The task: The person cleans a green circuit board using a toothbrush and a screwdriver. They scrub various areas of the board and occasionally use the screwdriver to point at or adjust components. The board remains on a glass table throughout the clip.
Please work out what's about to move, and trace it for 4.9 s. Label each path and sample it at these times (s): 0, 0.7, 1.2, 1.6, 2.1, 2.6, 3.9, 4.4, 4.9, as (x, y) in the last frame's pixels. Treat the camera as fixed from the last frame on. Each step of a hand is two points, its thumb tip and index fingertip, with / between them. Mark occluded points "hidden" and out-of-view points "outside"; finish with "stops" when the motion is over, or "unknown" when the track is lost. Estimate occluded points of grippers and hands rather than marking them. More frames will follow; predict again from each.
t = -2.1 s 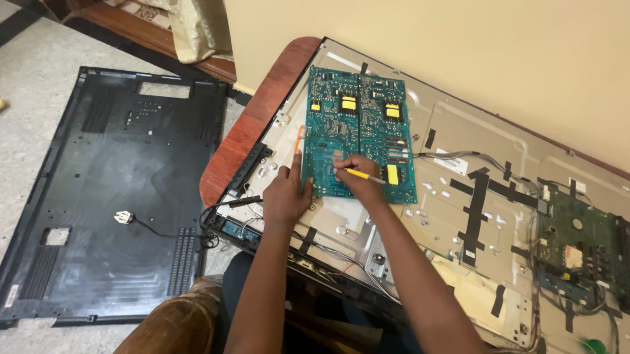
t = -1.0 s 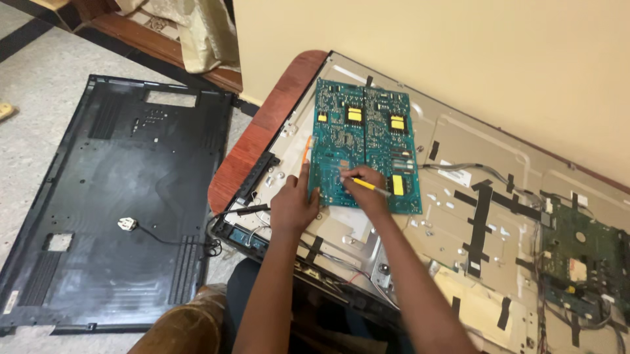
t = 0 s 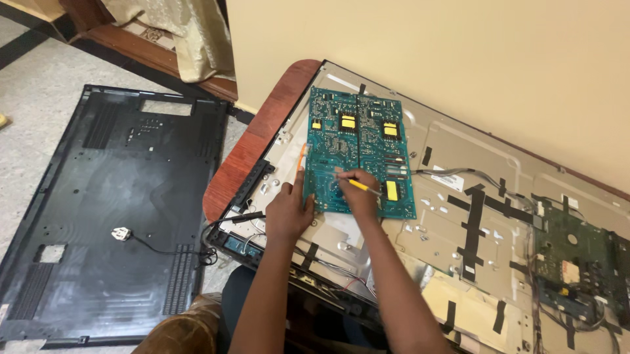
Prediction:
orange toothbrush: (300, 168) (299, 168) (299, 169) (305, 167) (323, 184) (333, 192) (331, 200) (305, 186) (312, 217)
left hand: (312, 198)/(299, 169) (313, 199)/(299, 170) (312, 199)/(300, 170) (309, 197)/(306, 173) (311, 205)/(317, 190) (322, 209)/(322, 195) (329, 221)/(323, 208) (300, 215)/(293, 190) (306, 224)/(300, 222)
right hand: (340, 181)/(339, 177) (342, 179)/(341, 177) (339, 183)/(337, 181) (339, 180)/(340, 180) (355, 176)/(359, 172) (357, 177)/(361, 177) (354, 181)/(359, 172) (358, 179)/(360, 169) (350, 176)/(352, 172)

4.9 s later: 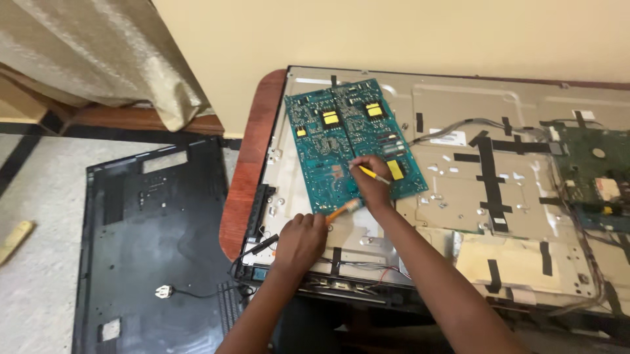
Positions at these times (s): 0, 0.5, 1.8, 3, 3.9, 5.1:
yellow screwdriver: (370, 173) (379, 183) (373, 179) stops
left hand: (325, 227)/(319, 226) (329, 234)/(337, 213) stops
right hand: (355, 166)/(356, 162) (352, 181)/(352, 180) (349, 187)/(348, 184) (345, 186)/(344, 183) stops

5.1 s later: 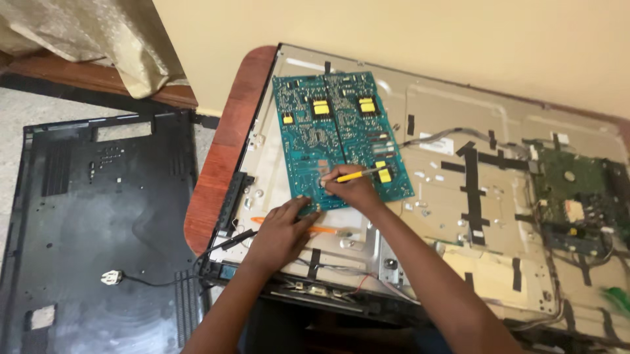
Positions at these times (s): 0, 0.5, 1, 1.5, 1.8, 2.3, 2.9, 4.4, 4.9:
orange toothbrush: (303, 227) (303, 227) (303, 227) (303, 227) (303, 227) (298, 198) (309, 198) (311, 197) (316, 192)
left hand: (309, 238)/(318, 213) (310, 238)/(319, 213) (311, 235)/(320, 211) (311, 237)/(318, 213) (310, 238)/(320, 214) (306, 198)/(298, 176) (307, 216)/(305, 211) (328, 213)/(319, 207) (320, 211)/(317, 207)
right hand: (324, 184)/(326, 183) (325, 184)/(325, 182) (322, 182)/(323, 181) (324, 181)/(323, 177) (325, 178)/(325, 176) (335, 166)/(340, 161) (337, 163)/(340, 158) (341, 172)/(344, 168) (343, 175)/(347, 165)

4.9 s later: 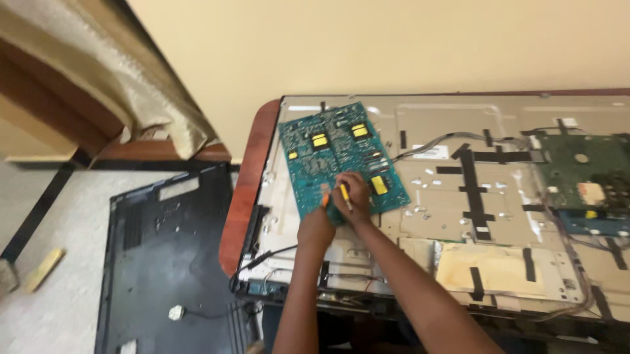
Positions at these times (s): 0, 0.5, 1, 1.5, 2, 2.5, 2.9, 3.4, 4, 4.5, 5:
orange toothbrush: (323, 207) (322, 217) (318, 205) (316, 213) (307, 211) (307, 213) (303, 213) stops
left hand: (326, 223)/(324, 220) (324, 227)/(315, 215) (323, 219)/(317, 216) (312, 220)/(311, 215) (303, 219)/(308, 210) (308, 233)/(299, 208) (304, 239)/(296, 207) (302, 236)/(294, 205) stops
right hand: (338, 189)/(340, 180) (336, 184)/(337, 175) (337, 187)/(336, 178) (338, 185)/(338, 177) (337, 187)/(337, 180) (336, 188)/(337, 185) (332, 194)/(331, 190) stops

